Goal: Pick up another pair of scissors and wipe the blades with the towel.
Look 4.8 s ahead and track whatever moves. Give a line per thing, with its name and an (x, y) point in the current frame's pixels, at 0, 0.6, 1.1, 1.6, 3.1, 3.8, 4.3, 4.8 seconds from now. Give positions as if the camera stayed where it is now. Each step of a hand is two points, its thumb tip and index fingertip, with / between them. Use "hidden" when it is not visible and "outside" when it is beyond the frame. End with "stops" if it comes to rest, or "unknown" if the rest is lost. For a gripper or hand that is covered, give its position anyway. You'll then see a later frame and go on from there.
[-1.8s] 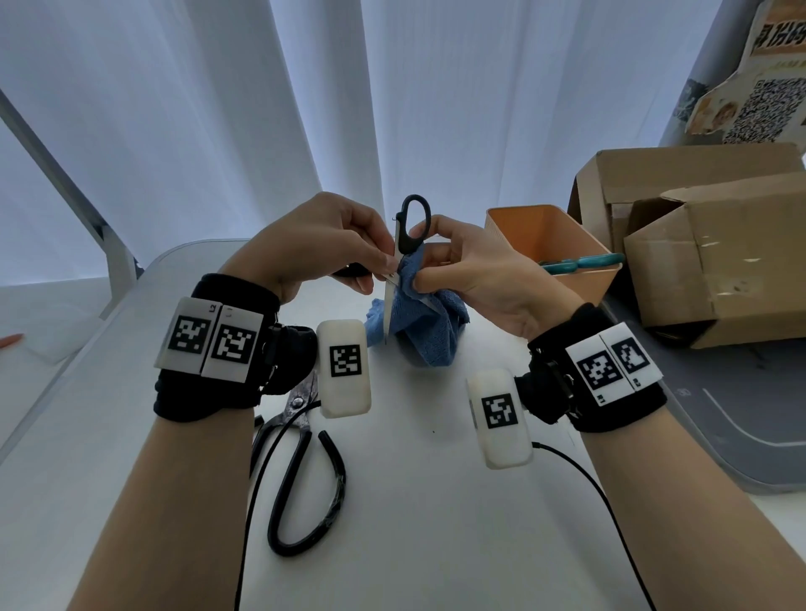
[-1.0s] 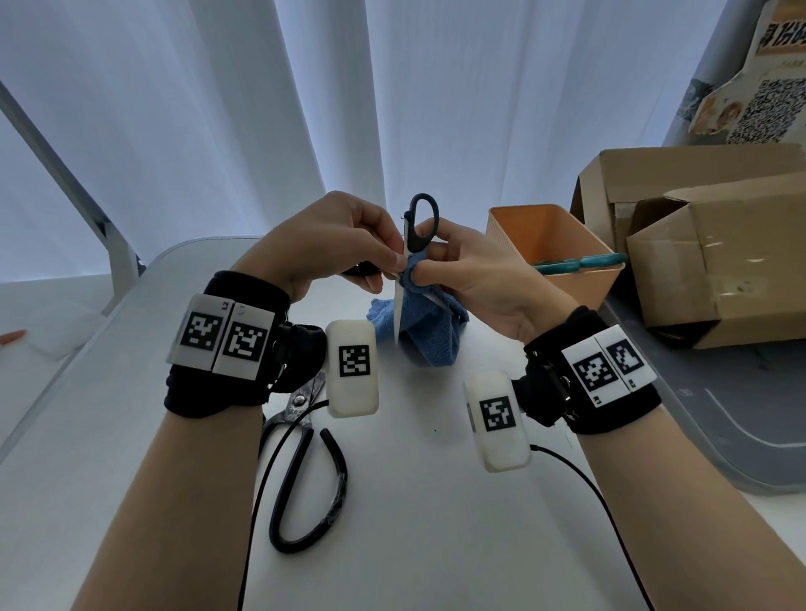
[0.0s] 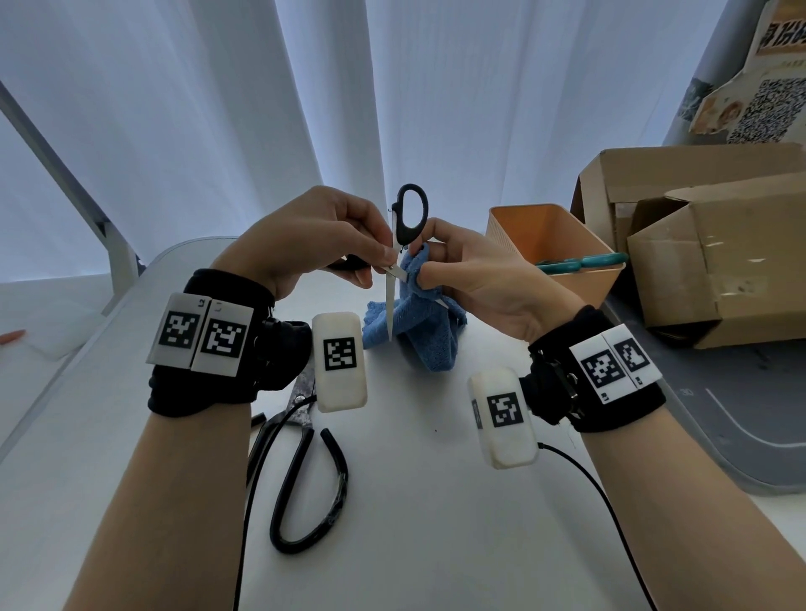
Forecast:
small black-handled scissors: (395, 261) (384, 257) (375, 250) (363, 231) (422, 221) (421, 224) (413, 223) (411, 222)
blue towel: (421, 317) (424, 318) (425, 316) (432, 308) (414, 293) (414, 295) (415, 293) (420, 290)
left hand: (389, 259)/(389, 252) (380, 251)/(381, 247) (371, 246)/(373, 240) (360, 223)/(362, 223) (413, 218)/(418, 217) (411, 223)/(414, 221) (408, 220)/(408, 218) (405, 217)/(406, 216)
right hand: (415, 284)/(407, 256) (423, 283)/(417, 258) (428, 282)/(420, 254) (438, 260)/(439, 238) (433, 224)/(444, 212) (434, 224)/(447, 218) (436, 222)/(452, 211) (441, 221)/(454, 207)

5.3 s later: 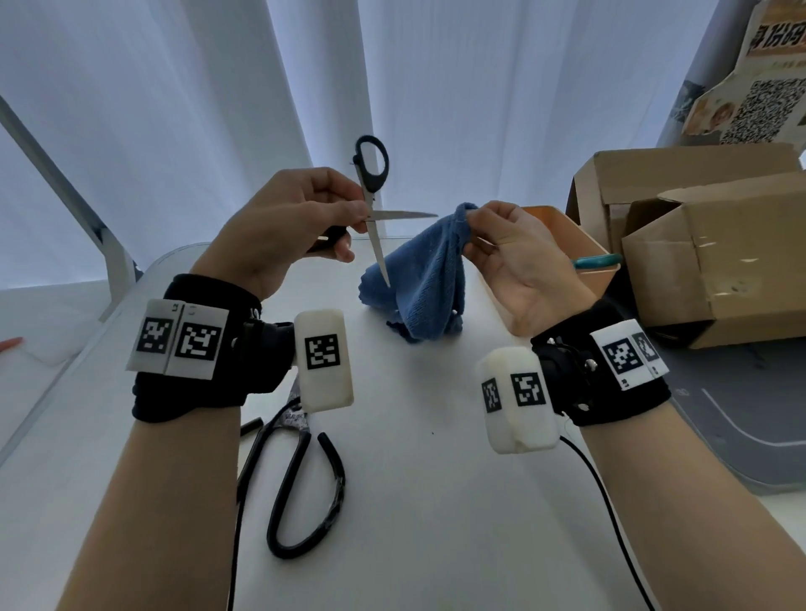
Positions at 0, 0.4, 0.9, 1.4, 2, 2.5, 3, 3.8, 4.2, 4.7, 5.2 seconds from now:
small black-handled scissors: (370, 213) (398, 203) (400, 207) (368, 211) (399, 246) (405, 246) (403, 245) (404, 237) (403, 238) (390, 237) (381, 232)
blue towel: (423, 277) (401, 296) (405, 298) (431, 280) (418, 306) (424, 306) (422, 308) (426, 303) (428, 304) (426, 303) (432, 299)
left hand: (365, 208)/(368, 206) (393, 205)/(397, 204) (396, 208)/(396, 206) (362, 205)/(363, 203) (392, 248)/(393, 245) (398, 247)/(397, 244) (392, 247)/(396, 244) (398, 243)/(399, 240) (398, 242)/(399, 239) (387, 238)/(390, 234) (373, 229)/(378, 227)
right hand: (465, 214)/(480, 206) (410, 229)/(410, 216) (407, 242)/(410, 214) (464, 212)/(476, 198) (415, 269)/(412, 225) (414, 274)/(415, 235) (400, 269)/(412, 240) (409, 263)/(420, 235) (411, 261)/(419, 236) (418, 259)/(416, 225) (426, 254)/(419, 217)

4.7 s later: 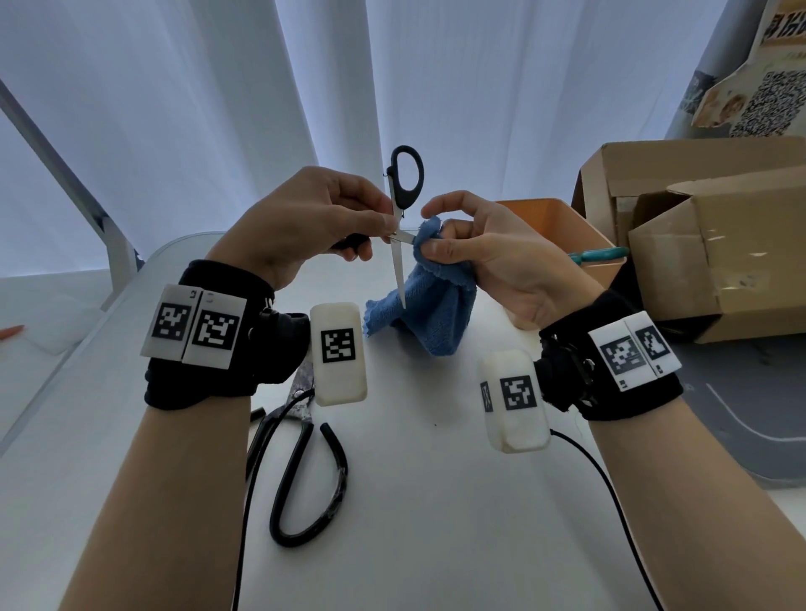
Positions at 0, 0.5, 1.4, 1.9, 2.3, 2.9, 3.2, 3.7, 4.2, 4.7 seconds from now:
small black-handled scissors: (395, 227) (386, 222) (402, 229) (346, 193) (390, 195) (387, 191) (377, 180) (371, 176) (332, 153) (389, 155)
blue towel: (431, 295) (438, 290) (431, 305) (443, 293) (418, 287) (420, 292) (422, 292) (424, 290) (428, 314) (441, 345)
left hand: (392, 228)/(395, 224) (378, 219)/(383, 216) (393, 237)/(396, 233) (338, 186)/(346, 186) (385, 191)/(393, 191) (383, 187)/(388, 184) (369, 176)/(374, 174) (363, 171)/(368, 171) (323, 148)/(329, 149) (380, 155)/(389, 141)
right hand: (422, 250)/(421, 215) (431, 245)/(425, 207) (398, 248)/(404, 215) (443, 221)/(451, 201) (426, 217)/(422, 196) (406, 234)/(415, 207) (408, 233)/(416, 203) (414, 232)/(423, 202) (418, 254)/(418, 238) (407, 225)/(401, 210)

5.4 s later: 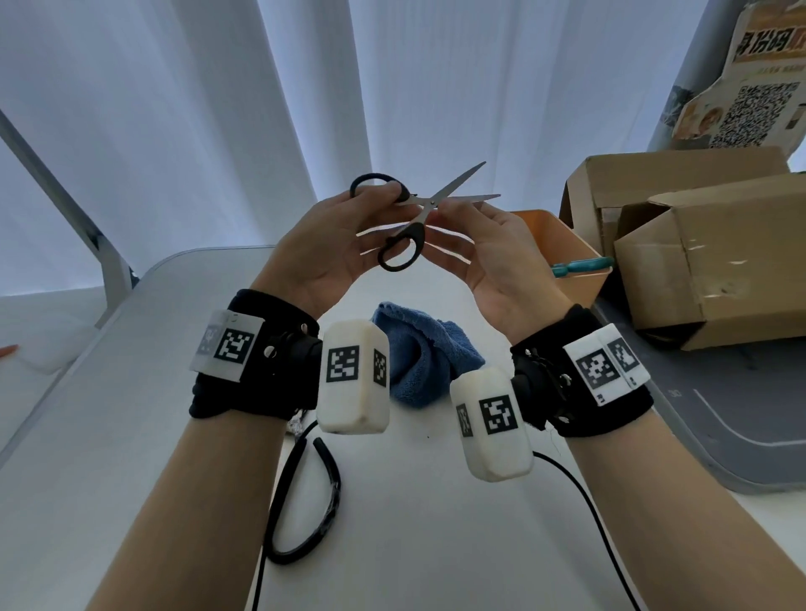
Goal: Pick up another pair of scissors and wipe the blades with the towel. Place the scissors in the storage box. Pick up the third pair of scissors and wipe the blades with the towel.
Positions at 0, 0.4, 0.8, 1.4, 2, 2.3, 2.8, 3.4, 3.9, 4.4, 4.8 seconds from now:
small black-handled scissors: (426, 205) (434, 201) (427, 224) (426, 216) (529, 217) (549, 237) hidden hidden (535, 266) stops
large black loop-handled shears: (296, 450) (296, 450) (296, 450) (296, 450) (296, 450) (296, 450) (296, 450) (296, 450) (296, 450) (296, 450) (272, 473)
left hand: (396, 192)/(409, 197) (383, 211)/(384, 210) (417, 248)/(407, 231) (422, 224)/(400, 213) (533, 192)/(532, 214) (549, 210)/(537, 232) (540, 223)/(533, 247) (466, 210)/(468, 228) (317, 332)/(316, 322) (262, 434)/(272, 409) (271, 439)/(276, 419)
right hand: (442, 205)/(435, 205) (449, 219)/(443, 197) (443, 237)/(446, 185) (442, 215)/(433, 209) (536, 184)/(522, 194) (561, 200)/(560, 203) (546, 233)/(544, 257) (490, 228)/(485, 237) (331, 343)/(336, 361) (323, 452)/(336, 437) (318, 453)/(341, 445)

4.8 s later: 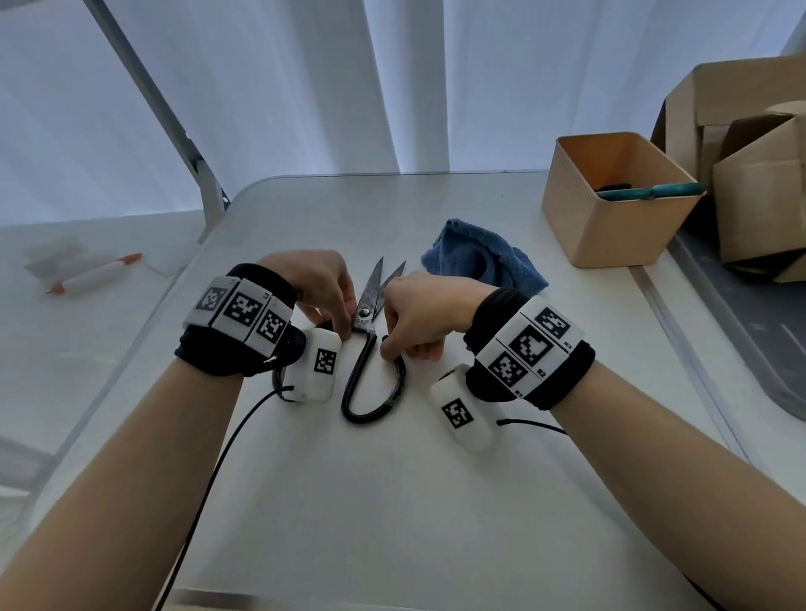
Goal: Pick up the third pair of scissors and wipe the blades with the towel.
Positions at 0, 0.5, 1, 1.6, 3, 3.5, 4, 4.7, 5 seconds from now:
blue towel: (482, 258) (482, 258) (482, 258) (482, 258) (482, 258) (495, 289) (522, 234) (511, 227) (529, 206)
large black loop-handled shears: (360, 330) (364, 239) (423, 159) (465, 155) (378, 78) (396, 73) (391, 65) (419, 77) (429, 90)
left hand: (346, 336)/(350, 320) (361, 249)/(360, 241) (410, 188)/(406, 185) (425, 171)/(425, 177) (363, 82)/(362, 81) (382, 75)/(383, 76) (376, 68)/(378, 69) (400, 82)/(403, 79) (412, 91)/(419, 89)
right hand: (387, 348)/(407, 343) (386, 251)/(389, 267) (462, 154)/(455, 170) (509, 152)/(494, 167) (462, 197)/(446, 216) (468, 279)/(473, 265) (528, 183)/(491, 159) (517, 149)/(519, 138) (566, 108)/(556, 104)

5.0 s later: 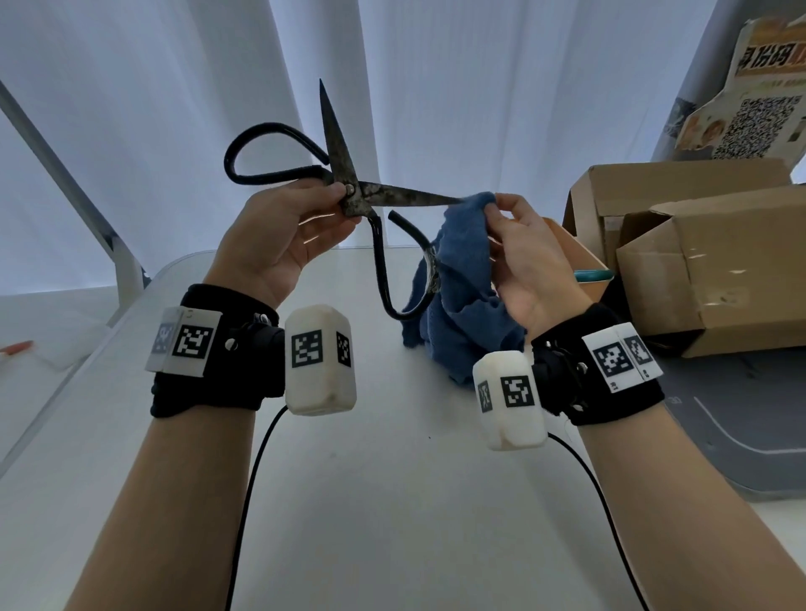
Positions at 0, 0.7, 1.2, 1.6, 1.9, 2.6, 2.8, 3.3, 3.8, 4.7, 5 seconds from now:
blue towel: (462, 292) (438, 304) (435, 312) (436, 317) (446, 306) (448, 293) (460, 293) (431, 320) (429, 332) (435, 311) (436, 311)
large black loop-handled shears: (353, 199) (382, 239) (388, 240) (396, 243) (366, 242) (360, 233) (363, 235) (375, 244) (370, 242) stops
left hand: (341, 190)/(347, 189) (377, 220)/(384, 221) (388, 224)/(394, 227) (392, 233)/(395, 229) (360, 221)/(365, 220) (353, 215)/(359, 215) (357, 216)/(363, 218) (371, 238)/(382, 233) (364, 231)/(375, 226) (357, 226)/(360, 224) (356, 226)/(359, 225)
right hand: (487, 205)/(478, 201) (421, 238)/(425, 223) (410, 253)/(416, 231) (409, 255)/(411, 238) (436, 230)/(446, 230) (461, 187)/(451, 209) (472, 190)/(466, 211) (389, 248)/(383, 230) (386, 246)/(374, 230) (425, 226)/(428, 219) (463, 197)/(469, 216)

